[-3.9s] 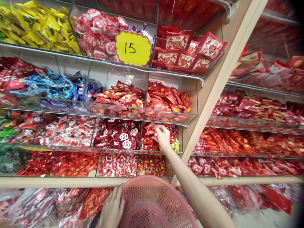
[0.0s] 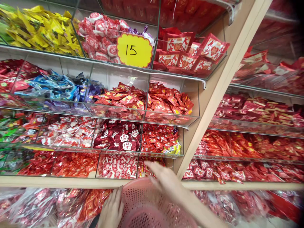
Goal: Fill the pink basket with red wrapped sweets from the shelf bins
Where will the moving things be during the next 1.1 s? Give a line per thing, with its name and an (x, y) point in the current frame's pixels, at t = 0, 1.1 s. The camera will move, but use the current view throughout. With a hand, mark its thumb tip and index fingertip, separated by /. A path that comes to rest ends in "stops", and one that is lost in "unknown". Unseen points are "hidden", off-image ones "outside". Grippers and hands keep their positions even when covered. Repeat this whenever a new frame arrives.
pink perforated plastic basket: (151, 209) (154, 202)

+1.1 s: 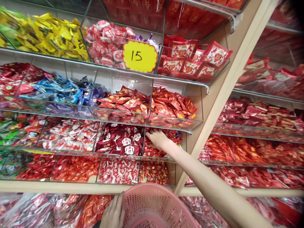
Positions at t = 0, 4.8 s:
pink perforated plastic basket: (156, 209) (155, 227)

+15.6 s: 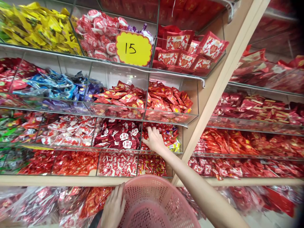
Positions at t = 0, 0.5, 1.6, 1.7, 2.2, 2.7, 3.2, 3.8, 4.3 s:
right hand: (144, 138)/(147, 130) (145, 134)/(149, 127) (145, 133)/(146, 127) (145, 134)/(145, 125) (145, 133)/(144, 122) (144, 132)/(143, 122) (145, 131)/(144, 124) (147, 126)/(147, 123) (146, 126)/(146, 122)

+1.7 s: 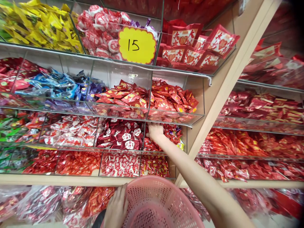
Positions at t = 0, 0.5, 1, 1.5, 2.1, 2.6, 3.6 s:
right hand: (147, 134)/(148, 124) (147, 133)/(146, 122) (147, 132)/(146, 122) (147, 131)/(146, 124) (150, 126)/(150, 123) (149, 126)/(148, 122) (154, 128)/(146, 122)

